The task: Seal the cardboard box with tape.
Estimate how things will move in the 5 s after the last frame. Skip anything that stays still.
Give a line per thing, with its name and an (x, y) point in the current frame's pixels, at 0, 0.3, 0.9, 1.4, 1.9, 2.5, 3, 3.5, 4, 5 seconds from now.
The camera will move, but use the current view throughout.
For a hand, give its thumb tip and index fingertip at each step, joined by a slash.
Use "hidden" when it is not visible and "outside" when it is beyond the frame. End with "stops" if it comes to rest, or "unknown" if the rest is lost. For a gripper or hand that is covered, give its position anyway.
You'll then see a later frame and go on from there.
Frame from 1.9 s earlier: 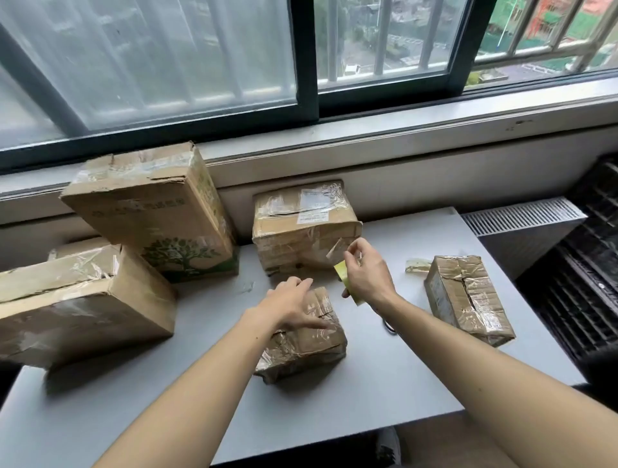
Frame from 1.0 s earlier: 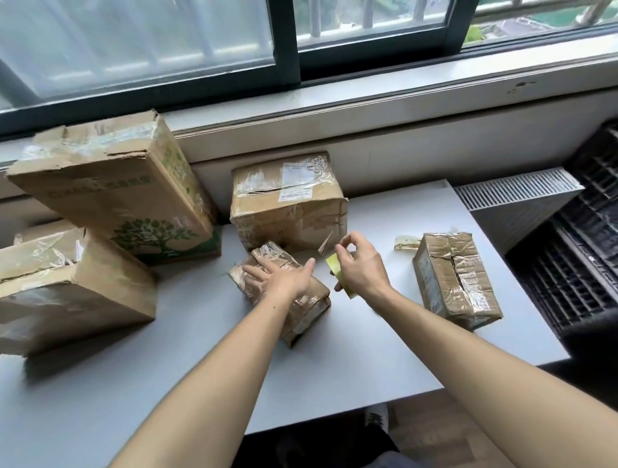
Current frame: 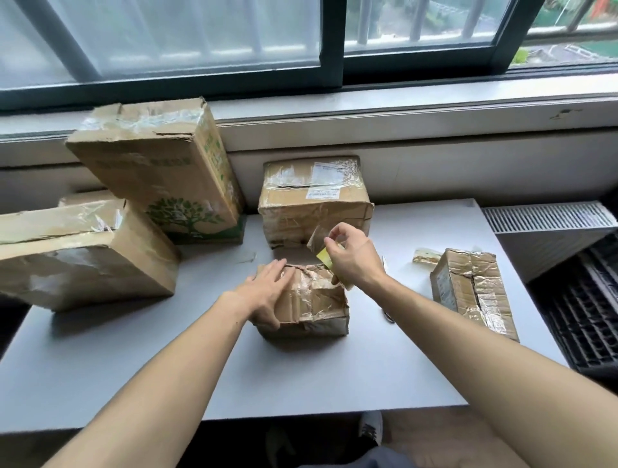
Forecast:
small crumpled cardboard box with barcode label: (304, 302) (300, 303) (300, 303) (300, 303) (297, 301) (296, 302) (301, 300) (300, 299) (302, 299) (291, 302)
roll of yellowish clear packing tape: (333, 263) (301, 265) (278, 279) (286, 288) (287, 289) (294, 291) (291, 287) (324, 281) (319, 285) (324, 281)
left hand: (278, 329)/(291, 265) (276, 221)/(274, 222) (223, 260)/(225, 273) (227, 290)/(231, 299) (260, 295)/(261, 302) (270, 267)/(270, 262) (270, 281)/(265, 298) (272, 279)/(265, 293) (282, 284)/(270, 303) (308, 261)/(306, 263)
right hand: (328, 237)/(330, 244) (290, 236)/(291, 242) (262, 265)/(281, 274) (263, 273)/(286, 280) (271, 276)/(297, 284) (279, 265)/(301, 283) (285, 261)/(310, 283) (307, 255)/(331, 274) (306, 260)/(336, 282) (316, 253)/(341, 272)

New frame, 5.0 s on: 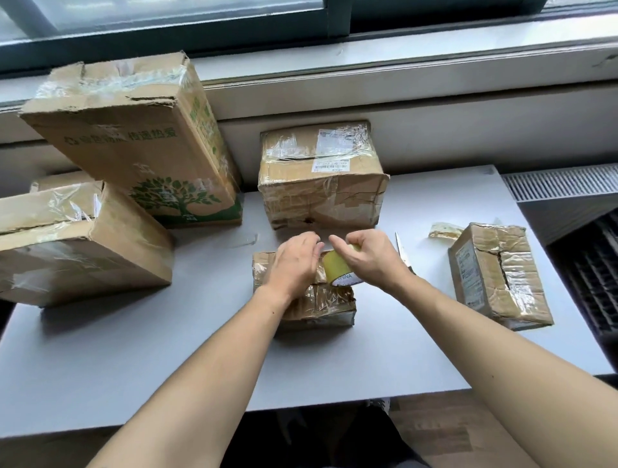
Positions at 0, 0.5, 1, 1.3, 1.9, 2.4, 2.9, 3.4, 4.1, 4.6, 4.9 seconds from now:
small crumpled cardboard box with barcode label: (304, 291) (306, 287) (307, 285) (311, 284) (328, 284) (353, 269) (292, 268) (287, 270) (323, 275) (316, 288) (311, 288)
roll of yellowish clear packing tape: (342, 267) (347, 267) (380, 280) (363, 285) (372, 286) (356, 225) (326, 230) (330, 262) (336, 252) (295, 282) (289, 281)
left hand: (320, 244)/(317, 246) (318, 250)/(312, 263) (331, 252)/(314, 263) (350, 267)/(323, 257) (341, 277)/(325, 273) (322, 231)/(314, 250) (261, 239)/(262, 263) (255, 240)/(256, 256) (302, 243)/(268, 239) (273, 274)/(269, 283) (274, 287)/(278, 293)
right hand: (331, 237)/(360, 257) (342, 235)/(367, 252) (376, 253)/(390, 272) (366, 254)/(369, 267) (373, 254)/(388, 280) (359, 174)/(361, 205) (311, 189)/(335, 212) (327, 226)/(341, 257) (330, 214)/(358, 239) (289, 251)/(303, 277) (276, 250)/(302, 280)

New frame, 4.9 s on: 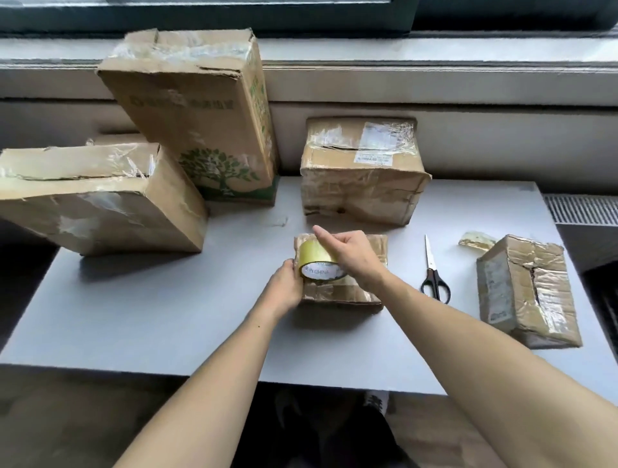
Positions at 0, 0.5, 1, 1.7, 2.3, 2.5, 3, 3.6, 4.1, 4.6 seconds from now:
small crumpled cardboard box with barcode label: (341, 272) (341, 272) (348, 273) (345, 271) (345, 268) (344, 271) (346, 273) (345, 267) (328, 280) (330, 297)
roll of yellowish clear packing tape: (322, 262) (363, 267) (363, 260) (380, 256) (410, 264) (411, 265) (410, 265) (403, 271) (397, 275) (400, 277)
left hand: (302, 268)/(304, 275) (306, 254)/(293, 251) (331, 236)/(330, 242) (356, 234)/(348, 246) (360, 233)/(346, 246) (390, 231)/(374, 245) (386, 227)/(374, 245) (396, 237)/(375, 245) (379, 240)/(361, 240) (402, 254)/(394, 256)
right hand: (312, 230)/(334, 262) (345, 232)/(372, 258) (354, 225)/(382, 250) (383, 221)/(406, 248) (410, 234)/(433, 256) (413, 235)/(437, 260) (418, 234)/(438, 254) (400, 242)/(393, 253) (413, 238)/(418, 258) (440, 284)/(441, 276)

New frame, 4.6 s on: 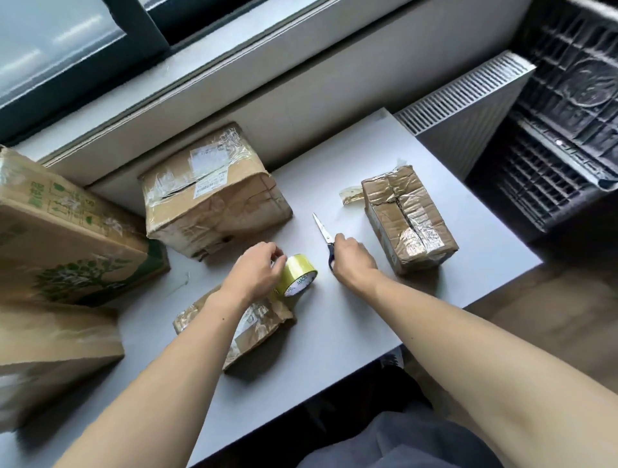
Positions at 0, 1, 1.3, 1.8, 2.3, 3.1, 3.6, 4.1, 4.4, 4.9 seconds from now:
small crumpled cardboard box with barcode label: (237, 325) (237, 325) (237, 325) (237, 325) (237, 325) (237, 325) (237, 325) (237, 325) (242, 337) (237, 335)
roll of yellowish clear packing tape: (295, 276) (290, 266) (297, 264) (284, 247) (286, 249) (290, 234) (293, 235) (302, 251) stops
black-handled scissors: (331, 246) (320, 269) (321, 289) (326, 312) (302, 300) (300, 294) (327, 273) (333, 274) stops
left hand: (284, 255)/(282, 259) (289, 268)/(273, 263) (293, 276)/(276, 269) (281, 256)/(268, 250) (284, 256)/(271, 247) (282, 242)/(271, 243) (299, 251)/(280, 247) (290, 258)/(294, 259) (277, 311)/(275, 289) (267, 310)/(251, 271)
right hand: (340, 255)/(340, 246) (311, 278)/(329, 277) (312, 301)/(331, 297) (320, 325)/(336, 320) (295, 312)/(313, 311) (301, 309)/(308, 306) (336, 281)/(341, 269) (343, 287)/(348, 274) (346, 286)/(346, 280) (262, 279)/(270, 282)

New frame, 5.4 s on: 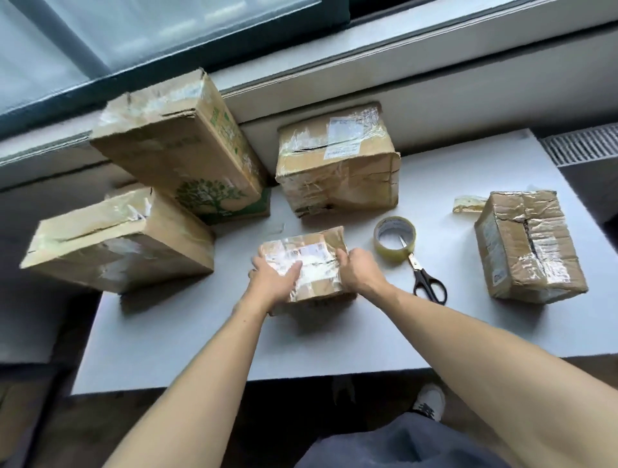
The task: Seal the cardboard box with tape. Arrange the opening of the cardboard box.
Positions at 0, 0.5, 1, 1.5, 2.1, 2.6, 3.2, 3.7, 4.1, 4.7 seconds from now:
small crumpled cardboard box with barcode label: (307, 268) (303, 247) (265, 221) (255, 175) (310, 113) (314, 114) (316, 120) stops
small oblong cardboard box with split taped flaps: (528, 247) (528, 247) (528, 247) (528, 247) (528, 247) (528, 247) (528, 247) (518, 247) (487, 201) (344, 220)
left hand: (299, 262)/(260, 260) (296, 240)/(275, 253) (240, 202)/(228, 235) (241, 186)/(230, 176) (290, 151)/(283, 142) (277, 150)/(266, 129) (383, 191)/(395, 181) (432, 220)/(438, 213) (482, 191)/(452, 183) (345, 231)/(326, 208)
right hand: (339, 250)/(345, 269) (322, 234)/(342, 243) (304, 200)/(316, 217) (272, 169)/(301, 158) (353, 131)/(349, 113) (364, 134)/(358, 121) (459, 200)/(472, 190) (485, 237)/(527, 198) (488, 184)/(518, 147) (360, 207)/(361, 182)

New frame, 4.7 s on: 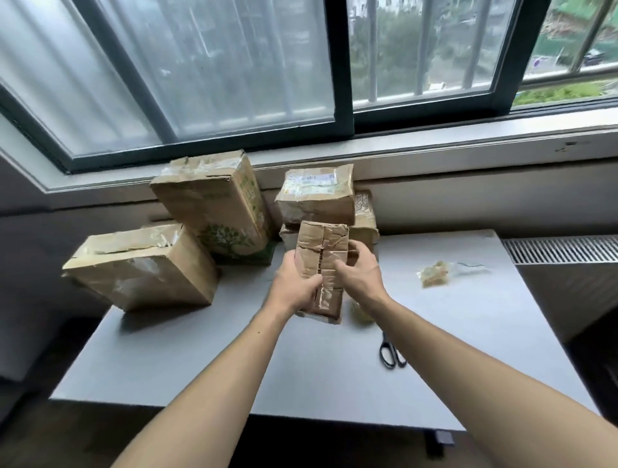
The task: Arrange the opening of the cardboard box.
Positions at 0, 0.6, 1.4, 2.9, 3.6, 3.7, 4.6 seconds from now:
small oblong cardboard box with split taped flaps: (322, 270) (264, 299) (276, 311) (278, 314) (276, 314) (274, 313) (288, 315)
left hand: (320, 277)/(309, 258) (237, 284)/(242, 274) (256, 287)/(261, 274) (273, 329)/(270, 308) (264, 311)/(254, 286) (253, 302)/(246, 285) (284, 282)/(282, 271)
right hand: (333, 261)/(337, 243) (254, 284)/(272, 257) (278, 276)/(286, 278) (283, 314)/(289, 293) (290, 333)/(295, 287) (286, 327)/(294, 288) (330, 282)/(332, 280)

